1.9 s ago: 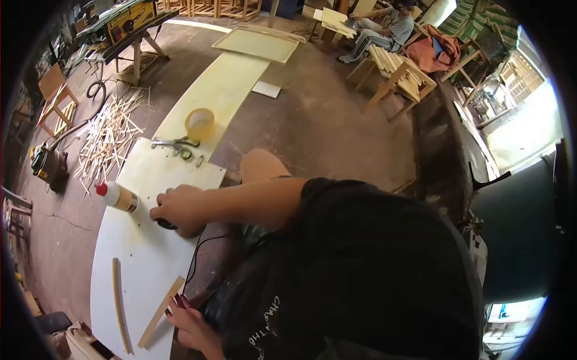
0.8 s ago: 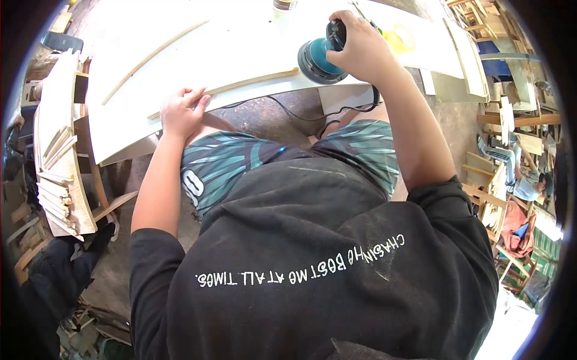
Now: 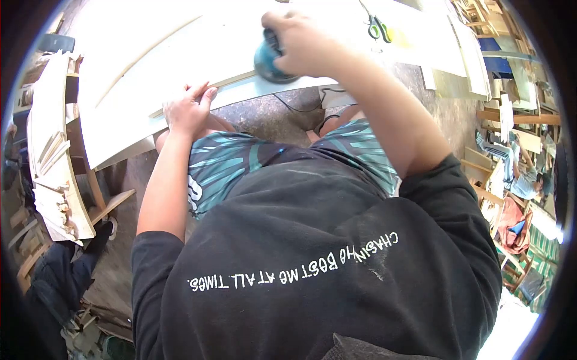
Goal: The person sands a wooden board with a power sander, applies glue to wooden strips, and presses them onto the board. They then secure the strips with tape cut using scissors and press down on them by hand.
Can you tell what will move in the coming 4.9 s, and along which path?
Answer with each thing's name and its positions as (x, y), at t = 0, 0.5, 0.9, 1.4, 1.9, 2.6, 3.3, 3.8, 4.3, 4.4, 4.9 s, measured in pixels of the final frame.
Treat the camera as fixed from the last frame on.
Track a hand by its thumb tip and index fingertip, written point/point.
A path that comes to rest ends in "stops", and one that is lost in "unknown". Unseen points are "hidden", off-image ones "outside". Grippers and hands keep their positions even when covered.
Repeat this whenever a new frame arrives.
teal power sander: (272, 59) (330, 42) (269, 60) (275, 61) (335, 55) (320, 64) (263, 73) (277, 69) (310, 59) (308, 60) (276, 67)
thin wooden strip: (221, 84) (231, 80) (224, 83) (225, 83) (231, 79) (229, 89) (227, 90) (228, 90) (226, 89) (227, 89) (231, 90)
right hand: (283, 55)/(265, 27) (345, 41)/(338, 11) (281, 58)/(263, 29) (284, 56)/(269, 30) (348, 48)/(341, 22) (332, 59)/(320, 28) (264, 61)/(242, 40) (274, 55)/(254, 34) (319, 48)/(305, 21) (318, 48)/(302, 20) (272, 52)/(258, 32)

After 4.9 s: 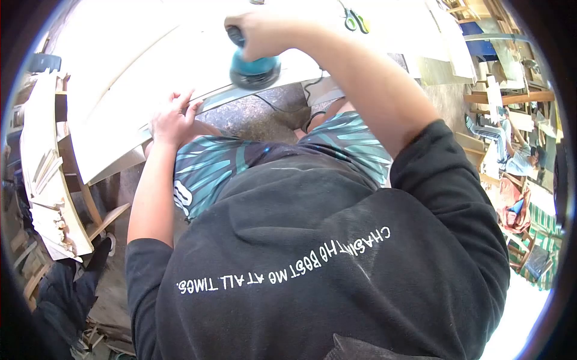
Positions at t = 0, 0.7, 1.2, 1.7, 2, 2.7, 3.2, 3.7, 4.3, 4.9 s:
teal power sander: (253, 67) (278, 61) (165, 115) (288, 75) (323, 61) (213, 79) (202, 80) (213, 69) (203, 85) (220, 68)
thin wooden strip: (213, 94) (204, 94) (159, 117) (208, 99) (211, 96) (197, 98) (195, 97) (195, 98) (192, 98) (196, 90)
left hand: (198, 103)/(191, 89) (175, 127)/(145, 103) (178, 126)/(148, 100) (179, 126)/(158, 110) (166, 119)/(153, 112) (186, 105)/(181, 99) (185, 104)/(181, 100) (188, 107)/(181, 102) (186, 105)/(180, 100) (184, 104)/(178, 100)
right hand: (248, 52)/(234, 35) (297, 54)/(274, 24) (165, 108)/(145, 93) (303, 75)/(289, 43) (340, 58)/(326, 23) (225, 73)/(195, 51) (217, 73)/(181, 56) (219, 55)/(194, 34) (210, 77)/(183, 53) (211, 61)/(202, 44)

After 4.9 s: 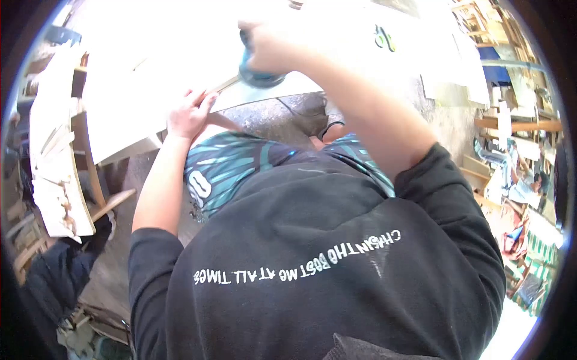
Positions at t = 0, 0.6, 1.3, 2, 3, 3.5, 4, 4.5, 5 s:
teal power sander: (257, 67) (307, 36) (254, 60) (323, 75) (308, 70) (303, 71) (308, 68) (311, 66) (326, 64)
thin wooden strip: (225, 85) (233, 79) (230, 80) (196, 113) (56, 150) stops
thin wooden strip: hidden hidden hidden (34, 194) (34, 194) (43, 185) (47, 189) (132, 115) (229, 73)
left hand: (214, 96)/(207, 92) (213, 95)/(206, 91) (209, 97)/(200, 94) (162, 156)/(159, 156) (70, 166)/(67, 165) (64, 180)/(66, 188) (70, 178)/(73, 175) (219, 102)/(223, 100) (226, 77)/(221, 65)
right hand: (250, 58)/(242, 40) (311, 24)/(302, 3) (263, 47)/(249, 18) (345, 72)/(343, 43) (321, 65)/(318, 34) (318, 67)/(313, 36) (322, 65)/(319, 35) (322, 60)/(322, 33) (337, 63)/(331, 32)

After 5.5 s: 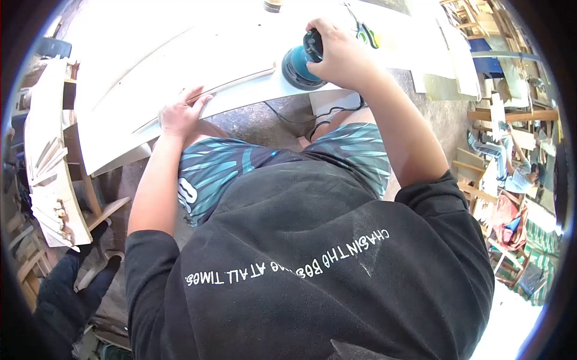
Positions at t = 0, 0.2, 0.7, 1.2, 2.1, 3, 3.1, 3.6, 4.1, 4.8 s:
teal power sander: (304, 64) (280, 60) (261, 62) (257, 64) (257, 67) (329, 64) (314, 62) (277, 59) (286, 58) (317, 68)
thin wooden strip: (207, 92) (200, 95) (195, 94) (202, 94) (196, 93) (198, 87) (202, 87) (199, 88) (193, 92) (202, 79)
left hand: (209, 97)/(200, 88) (208, 97)/(201, 87) (209, 96)/(201, 87) (208, 95)/(200, 86) (209, 94)/(199, 88) (206, 91)/(200, 85) (206, 90)/(200, 83) (206, 90)/(202, 77) (207, 90)/(197, 82) (190, 83)/(186, 76)
right hand: (312, 61)/(310, 31) (287, 58)/(281, 28) (270, 54)/(253, 30) (269, 55)/(249, 31) (264, 57)/(244, 38) (344, 61)/(331, 31) (329, 59)/(317, 29) (283, 51)/(264, 27) (296, 46)/(280, 20) (329, 62)/(323, 29)

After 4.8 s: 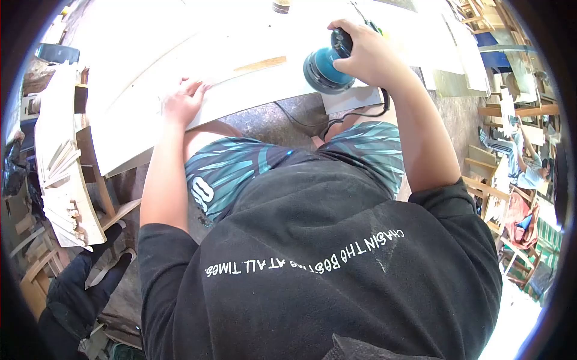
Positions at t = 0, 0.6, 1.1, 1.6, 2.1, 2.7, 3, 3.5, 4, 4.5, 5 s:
teal power sander: (329, 67) (279, 53) (246, 62) (245, 64) (245, 66) (297, 50) (266, 61) (255, 63) (265, 56) (246, 61) (318, 48)
thin wooden strip: (216, 79) (213, 90) (209, 93) (212, 92) (215, 91) (217, 88) stops
right hand: (340, 60)/(333, 28) (289, 50)/(277, 22) (250, 53)/(231, 36) (247, 53)/(230, 42) (250, 55)/(221, 43) (306, 42)/(283, 22) (282, 51)/(250, 34) (262, 54)/(233, 38) (273, 46)/(247, 29) (255, 49)/(223, 35) (326, 38)/(304, 15)

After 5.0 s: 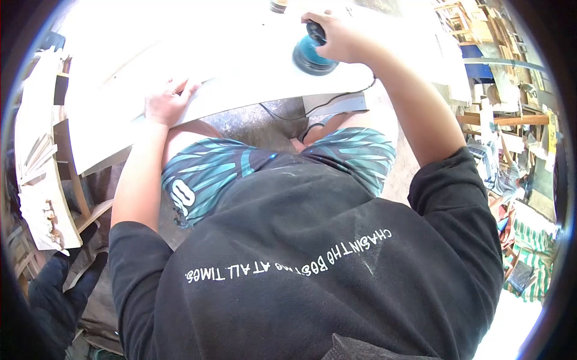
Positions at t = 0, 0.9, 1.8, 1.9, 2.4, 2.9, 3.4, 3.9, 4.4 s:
teal power sander: (314, 52) (262, 52) (278, 72) (277, 71) (273, 73) (278, 71) (286, 72) (286, 74) (274, 80)
thin wooden strip: (204, 82) (200, 87) (45, 170) (34, 181) (45, 178) (45, 178) (48, 181) (91, 129) (17, 187)
left hand: (196, 84)/(189, 80) (197, 89)/(187, 92) (34, 190)/(31, 180) (17, 212)/(13, 208) (53, 208)/(58, 208) (46, 194)/(54, 193) (59, 181)/(60, 173) (121, 175)/(119, 162) (32, 199)/(34, 188)
right hand: (323, 43)/(304, 17) (271, 47)/(264, 23) (295, 68)/(284, 35) (295, 68)/(285, 35) (291, 69)/(281, 38) (293, 67)/(287, 37) (302, 68)/(296, 38) (301, 70)/(294, 38) (292, 76)/(284, 44)

